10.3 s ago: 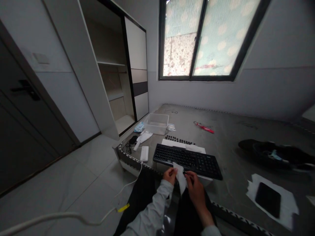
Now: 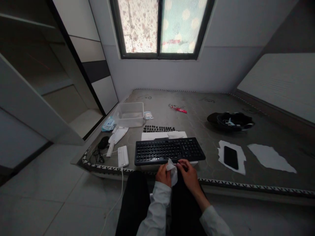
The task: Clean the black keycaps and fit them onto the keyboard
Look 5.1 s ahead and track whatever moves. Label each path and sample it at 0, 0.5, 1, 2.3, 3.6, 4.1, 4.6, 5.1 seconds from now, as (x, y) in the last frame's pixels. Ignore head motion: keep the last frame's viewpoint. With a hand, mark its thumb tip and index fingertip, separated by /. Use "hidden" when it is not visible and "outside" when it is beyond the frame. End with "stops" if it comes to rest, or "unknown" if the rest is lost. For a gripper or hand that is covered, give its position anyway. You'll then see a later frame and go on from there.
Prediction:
black keycap: (177, 162) (180, 155) hidden hidden hidden hidden hidden hidden
right hand: (178, 164)/(178, 162) (179, 156)/(180, 154) (178, 145)/(178, 146) stops

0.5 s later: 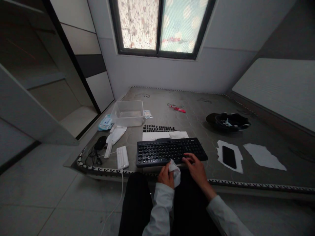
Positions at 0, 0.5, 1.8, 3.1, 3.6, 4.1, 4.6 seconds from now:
right hand: (184, 158)/(183, 155) (181, 145)/(181, 146) stops

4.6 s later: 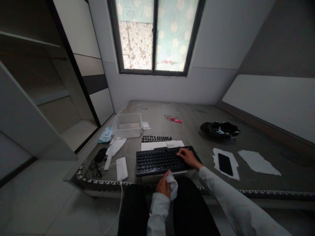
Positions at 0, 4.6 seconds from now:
white cleaning wipe: (173, 184) (163, 176)
left hand: (169, 184)/(168, 172) (163, 173)/(159, 175)
right hand: (179, 153)/(180, 155) (175, 183)/(168, 178)

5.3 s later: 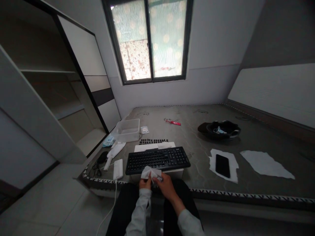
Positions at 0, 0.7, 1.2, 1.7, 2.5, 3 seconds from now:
right hand: (154, 180)/(152, 174) (157, 175)/(157, 173) (155, 177)/(155, 177) (158, 175)/(158, 176) (157, 176)/(157, 176) (159, 174)/(158, 173)

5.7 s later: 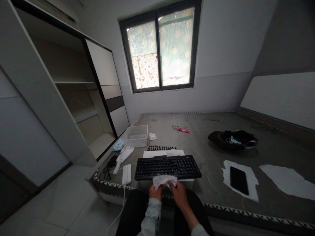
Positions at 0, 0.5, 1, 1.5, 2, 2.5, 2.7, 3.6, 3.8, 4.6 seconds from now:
left hand: (163, 182)/(162, 184) (164, 184)/(163, 184) (163, 186)/(162, 183) (161, 188)/(164, 185) (163, 189)/(164, 181) (165, 188)/(165, 185) (164, 186)/(166, 185) stops
right hand: (169, 181)/(168, 182) (169, 180)/(168, 179) (169, 182)/(166, 179) (166, 185)/(164, 183) (171, 180)/(168, 183) (172, 180)/(169, 181) (171, 180)/(167, 180) (169, 181)/(167, 181) (165, 186)/(166, 180) (167, 184)/(166, 181)

